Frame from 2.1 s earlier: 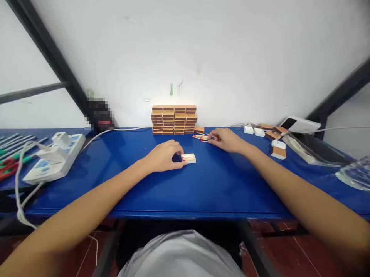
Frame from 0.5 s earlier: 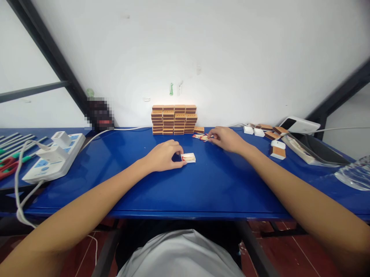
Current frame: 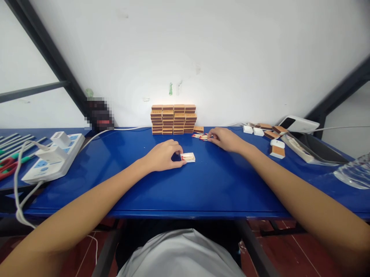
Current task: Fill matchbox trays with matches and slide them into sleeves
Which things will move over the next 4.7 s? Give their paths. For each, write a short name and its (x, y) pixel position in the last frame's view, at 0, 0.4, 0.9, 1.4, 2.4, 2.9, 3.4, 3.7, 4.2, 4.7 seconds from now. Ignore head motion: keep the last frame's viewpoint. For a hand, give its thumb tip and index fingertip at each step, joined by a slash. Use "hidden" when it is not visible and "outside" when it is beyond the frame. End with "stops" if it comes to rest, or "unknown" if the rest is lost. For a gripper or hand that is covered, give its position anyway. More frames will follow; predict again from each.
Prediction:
right hand: (208, 139)/(209, 140) (209, 139)/(209, 141) (208, 139)/(211, 143) (191, 154)/(191, 156) (209, 139)/(206, 140) (208, 139)/(204, 140) (208, 139)/(206, 140) (208, 140)/(210, 142) (191, 152)/(193, 154) (191, 154)/(193, 156)

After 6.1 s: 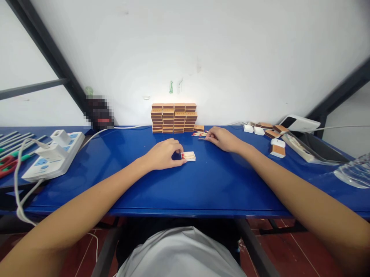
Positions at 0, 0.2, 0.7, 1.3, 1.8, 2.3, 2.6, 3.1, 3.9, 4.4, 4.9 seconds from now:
red-tipped wooden match: (202, 139) (199, 140) (187, 151) hidden hidden hidden hidden hidden hidden hidden hidden
red-tipped wooden match: hidden hidden hidden hidden hidden hidden hidden hidden (198, 142) (206, 139) (195, 145)
right hand: (206, 138)/(210, 141) (202, 139)/(205, 142) (190, 151)/(191, 153) (203, 136)/(197, 135) (200, 139)/(195, 137) (196, 140)/(198, 142) (198, 141)/(199, 145) (189, 152)/(189, 157) (200, 141)/(204, 144) (207, 137)/(206, 138) (197, 144)/(199, 147)

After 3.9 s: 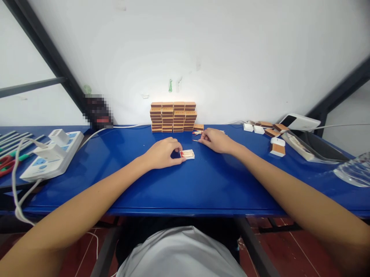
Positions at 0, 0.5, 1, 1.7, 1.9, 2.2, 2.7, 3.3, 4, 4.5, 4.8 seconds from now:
red-tipped wooden match: (197, 141) (206, 138) (195, 145) hidden hidden hidden hidden hidden hidden hidden hidden
red-tipped wooden match: hidden hidden hidden hidden hidden (205, 138) (205, 140) (187, 150) hidden hidden hidden
right hand: (200, 140)/(204, 143) (206, 136)/(205, 137) (197, 144)/(199, 146) (192, 149)/(193, 152) (204, 137)/(201, 137) (206, 137)/(206, 138) (205, 138)/(209, 141) (189, 149)/(190, 151) (206, 135)/(204, 135) (206, 135)/(205, 137) (205, 136)/(207, 139)

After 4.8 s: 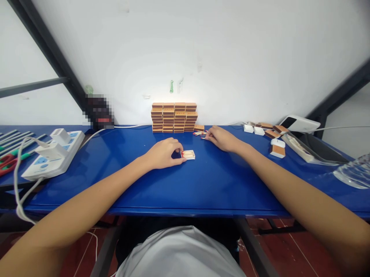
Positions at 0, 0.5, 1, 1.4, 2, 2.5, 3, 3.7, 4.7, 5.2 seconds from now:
right hand: (206, 137)/(208, 140) (188, 153)/(191, 156) (205, 137)/(203, 137) (207, 136)/(205, 135) (205, 137)/(204, 137) (201, 136)/(203, 138) (189, 152)/(191, 155) (185, 155)/(188, 156) (210, 136)/(210, 138) (209, 136)/(210, 139)

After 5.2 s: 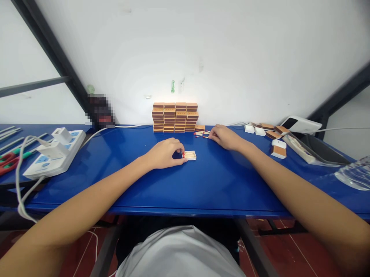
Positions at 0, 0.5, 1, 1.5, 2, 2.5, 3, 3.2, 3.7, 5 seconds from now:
white matchbox tray: (190, 155) (189, 155) (189, 156) (189, 155) (189, 155) (189, 155) (189, 155) (189, 155) (188, 155) (185, 145)
orange-brown matchbox sleeve: (200, 128) (200, 128) (200, 128) (200, 128) (200, 128) (200, 128) (200, 128) (200, 128) (200, 127) (198, 143)
left hand: (186, 160)/(184, 155) (186, 159)/(183, 155) (187, 159)/(183, 156) (187, 160)/(184, 155) (186, 160)/(184, 154) (186, 159)/(182, 155) (186, 158)/(187, 155) (186, 157)/(187, 155) (186, 160)/(184, 155) (184, 149)/(181, 146)
right hand: (210, 136)/(211, 139) (190, 153)/(192, 156) (206, 136)/(203, 135) (202, 137)/(201, 138) (198, 141)/(201, 143) (192, 150)/(192, 152) (209, 134)/(210, 136) (214, 129)/(215, 131) (203, 129)/(204, 128) (203, 148)/(202, 143)

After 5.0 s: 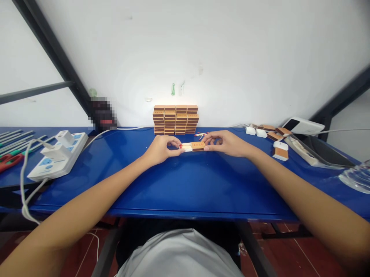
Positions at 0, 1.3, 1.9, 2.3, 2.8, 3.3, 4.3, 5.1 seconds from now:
orange-brown matchbox sleeve: (198, 145) (191, 149) (201, 125) stops
white matchbox tray: (250, 131) (250, 131) (250, 131) (233, 132) (207, 133) (186, 154) (188, 155) (189, 156)
left hand: (184, 152)/(181, 148) (188, 155)/(185, 148) (184, 153)/(185, 150) (185, 155)/(186, 152) (185, 153)/(186, 145) (187, 160)/(183, 156) (186, 161)/(189, 150) (186, 162)/(190, 150)
right hand: (203, 150)/(203, 145) (198, 154)/(194, 147) (203, 128)/(204, 128) (240, 128)/(249, 131) (213, 137)/(213, 140) (199, 147)/(201, 149) (221, 141)/(225, 143) (222, 141)/(226, 144)

